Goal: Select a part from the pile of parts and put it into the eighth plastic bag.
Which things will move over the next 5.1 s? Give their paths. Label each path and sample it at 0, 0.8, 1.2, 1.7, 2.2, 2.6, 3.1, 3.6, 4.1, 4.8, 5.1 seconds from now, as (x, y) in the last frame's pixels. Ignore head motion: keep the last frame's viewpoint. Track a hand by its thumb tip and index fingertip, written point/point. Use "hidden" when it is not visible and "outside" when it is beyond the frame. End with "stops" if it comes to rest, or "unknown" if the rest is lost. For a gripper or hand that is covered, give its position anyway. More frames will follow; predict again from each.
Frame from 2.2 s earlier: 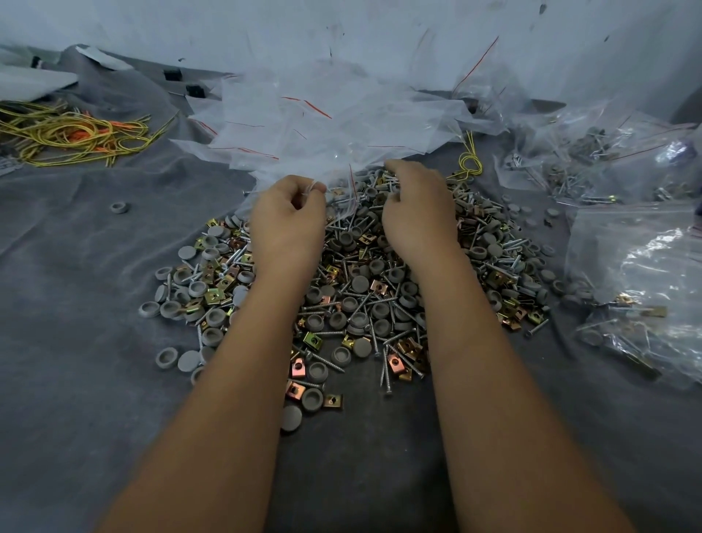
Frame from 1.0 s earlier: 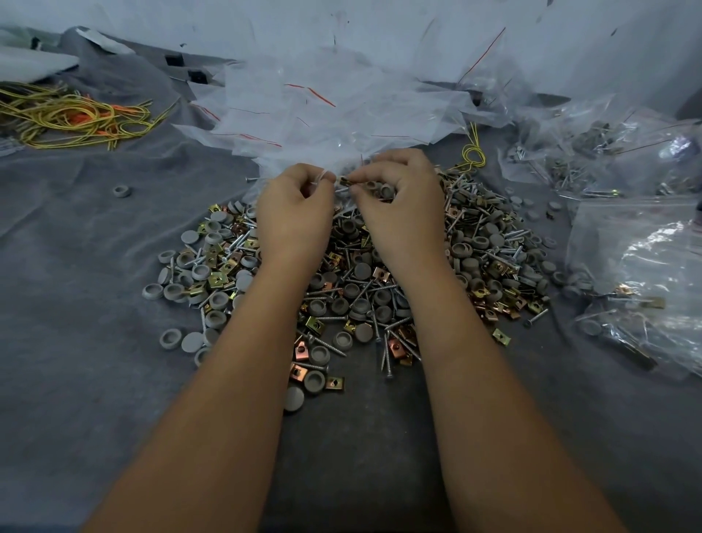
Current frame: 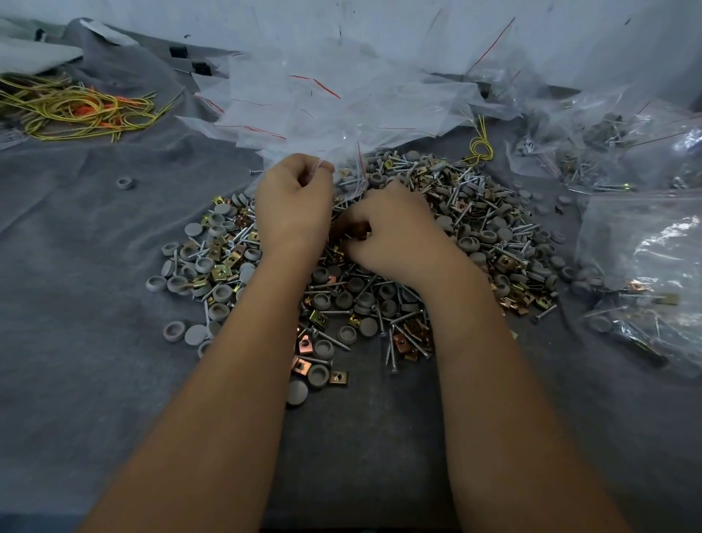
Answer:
silver screw: hidden hidden hidden (362, 205) (349, 182) hidden hidden hidden hidden hidden hidden
silver screw: hidden hidden hidden hidden hidden hidden hidden (376, 261) (366, 198) (351, 178) hidden
left hand: (325, 163)/(330, 181) (326, 164)/(328, 184) (328, 165)/(330, 187) (325, 165)/(327, 185) (328, 165)/(339, 180) (328, 165)/(337, 184) (328, 163)/(336, 182) (330, 165)/(334, 188) (331, 164)/(336, 183) (332, 168)/(346, 177) (317, 168)/(331, 173)
right hand: (338, 237)/(323, 231) (341, 244)/(342, 237) (341, 243)/(334, 231) (365, 211)/(362, 202) (357, 185)/(352, 177) (374, 181)/(363, 177) (391, 249)/(363, 257) (378, 264)/(365, 260) (375, 201)/(369, 196) (362, 176)/(356, 163) (412, 194)/(381, 176)

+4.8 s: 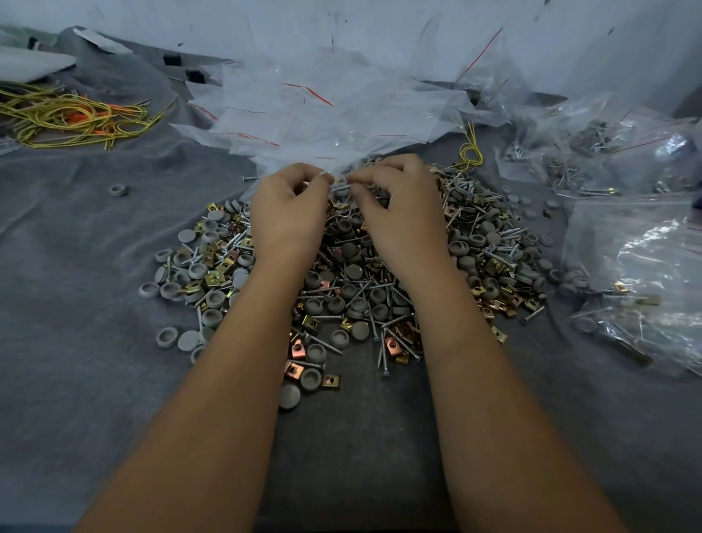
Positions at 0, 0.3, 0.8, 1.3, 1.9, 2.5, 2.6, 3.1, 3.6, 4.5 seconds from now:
clear zip bag with screws: (335, 189) (330, 184) (330, 183) (331, 183) (347, 193) (315, 177) (298, 162) (266, 137) (323, 185) (340, 194)
silver screw: hidden hidden hidden (356, 215) (358, 191) hidden hidden hidden hidden hidden
left hand: (324, 175)/(338, 183) (309, 175)/(323, 179) (310, 174)/(321, 182) (313, 175)/(324, 182) (339, 177)/(345, 186) (297, 167)/(315, 160) (288, 163)/(302, 156) (238, 127)/(250, 112) (315, 167)/(324, 160) (326, 175)/(334, 170)
right hand: (353, 183)/(347, 169) (402, 200)/(372, 182) (362, 258)/(357, 250) (356, 212)/(354, 213) (375, 189)/(358, 181) (382, 169)/(370, 157) (380, 171)/(365, 161) (391, 184)/(371, 174) (375, 223)/(361, 191) (381, 206)/(375, 198)

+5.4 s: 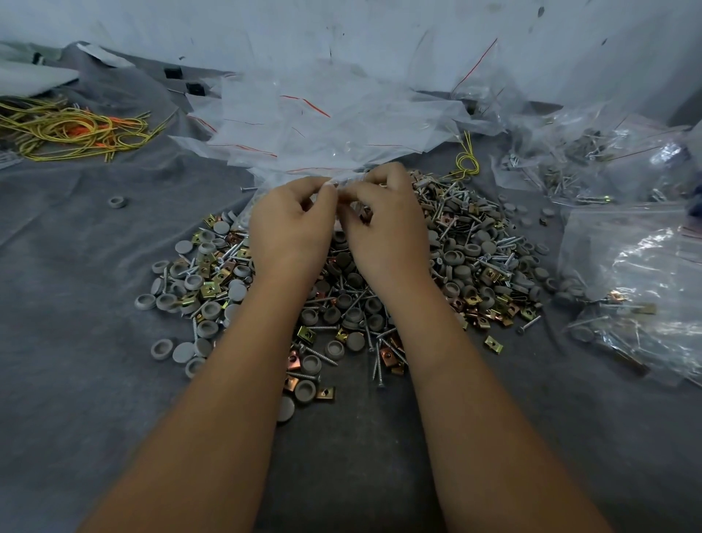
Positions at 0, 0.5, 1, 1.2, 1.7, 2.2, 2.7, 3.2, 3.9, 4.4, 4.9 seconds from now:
clear zip bag with screws: (332, 198) (325, 198) (319, 196) (320, 197) (322, 196) (331, 199) (332, 196) (319, 195) (314, 193) (319, 192) (324, 194)
silver screw: hidden hidden hidden (366, 228) (369, 204) (342, 198) (336, 200) hidden hidden hidden hidden
silver screw: hidden hidden hidden hidden hidden hidden hidden hidden hidden (352, 215) (371, 178)
left hand: (328, 181)/(347, 182) (303, 176)/(321, 169) (292, 173)/(311, 172) (293, 173)/(313, 171) (298, 176)/(318, 175) (319, 178)/(335, 182) (316, 178)/(332, 182) (290, 173)/(313, 173) (283, 173)/(307, 173) (297, 172)/(311, 176) (306, 172)/(315, 181)
right hand: (336, 200)/(333, 196) (370, 181)/(360, 177) (382, 218)/(367, 211) (378, 222)/(365, 214) (386, 199)/(379, 201) (354, 200)/(348, 196) (339, 208)/(331, 199) (389, 216)/(364, 208) (329, 238)/(336, 235) (353, 219)/(356, 218) (374, 185)/(374, 177)

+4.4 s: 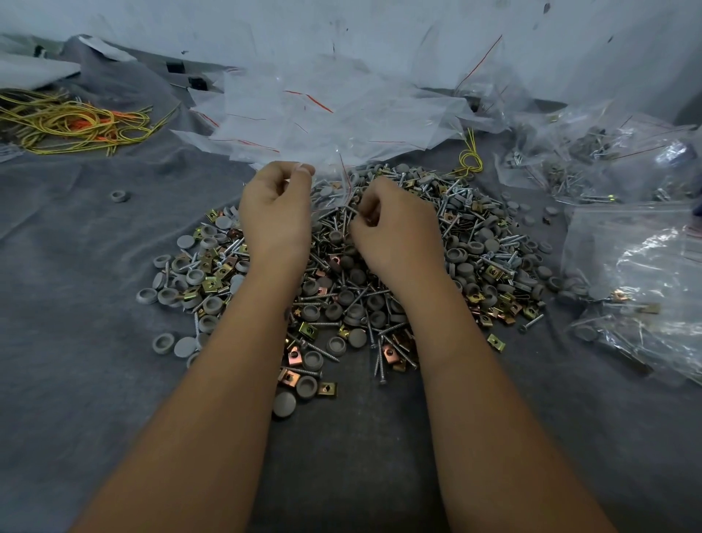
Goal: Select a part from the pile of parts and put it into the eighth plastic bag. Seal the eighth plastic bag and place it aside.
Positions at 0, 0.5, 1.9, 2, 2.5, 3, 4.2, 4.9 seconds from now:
clear zip bag with screws: (321, 188) (327, 189) (322, 190) (323, 191) (324, 191) (324, 192) (345, 197) (352, 204)
silver screw: (354, 211) (375, 174) hidden hidden hidden hidden hidden hidden
left hand: (300, 167)/(314, 172) (308, 167)/(318, 176) (298, 169)/(313, 171) (298, 169)/(315, 171) (298, 170)/(316, 171) (299, 171)/(317, 171) (343, 179)/(353, 183) (391, 190)/(386, 152)
right hand: (356, 215)/(359, 214) (377, 182)/(377, 173) (310, 301)/(311, 286) (312, 296)/(310, 285) (318, 279)/(324, 266) (325, 239)/(326, 242) (346, 185)/(346, 186) (387, 193)/(380, 179)

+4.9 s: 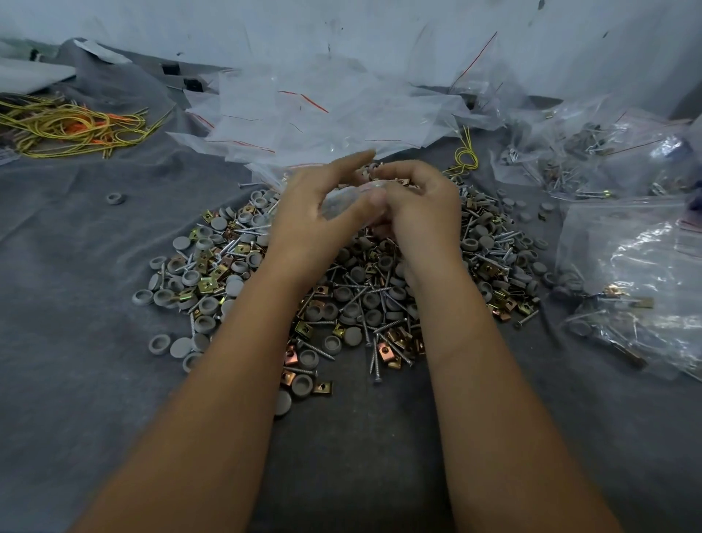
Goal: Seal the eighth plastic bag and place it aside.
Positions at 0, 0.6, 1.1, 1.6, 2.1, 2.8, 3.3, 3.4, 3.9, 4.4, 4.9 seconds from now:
clear zip bag with screws: (346, 203) (353, 184) (347, 183) (357, 189) (358, 193) (360, 197) (360, 203) stops
left hand: (383, 188)/(379, 151) (337, 151)/(344, 122) (308, 149)/(298, 143) (320, 152)/(328, 162) (326, 153)/(325, 165) (331, 155)/(333, 166) (347, 171)/(343, 172) (345, 172)/(342, 171) (341, 168)/(347, 175) (331, 163)/(332, 165) (342, 169)/(342, 174)
right hand: (381, 192)/(374, 178) (374, 166)/(379, 145) (380, 164)/(384, 158) (396, 152)/(390, 157) (400, 156)/(401, 162) (381, 163)/(384, 160) (366, 174)/(372, 167) (362, 175)/(371, 166) (362, 172)/(369, 163) (374, 169)/(380, 164) (369, 172)/(376, 164)

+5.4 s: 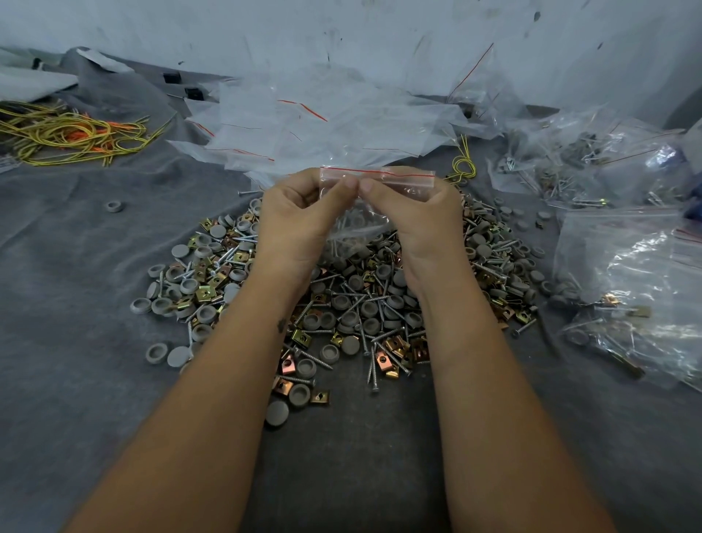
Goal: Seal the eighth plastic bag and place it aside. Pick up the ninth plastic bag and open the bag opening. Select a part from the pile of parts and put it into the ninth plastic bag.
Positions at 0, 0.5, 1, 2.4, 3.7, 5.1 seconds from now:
clear zip bag with screws: (361, 215) (361, 215) (351, 202) outside (602, 258) (602, 258)
left hand: (354, 185)/(356, 184) (348, 184)/(345, 184) (318, 171)/(314, 175) (517, 247)/(547, 225) (312, 146)/(328, 163) (310, 207)/(308, 226)
right hand: (358, 187)/(366, 175) (364, 185)/(376, 176) (390, 177)/(395, 173) (567, 192)/(611, 146) (316, 194)/(316, 188) (359, 244)/(352, 238)

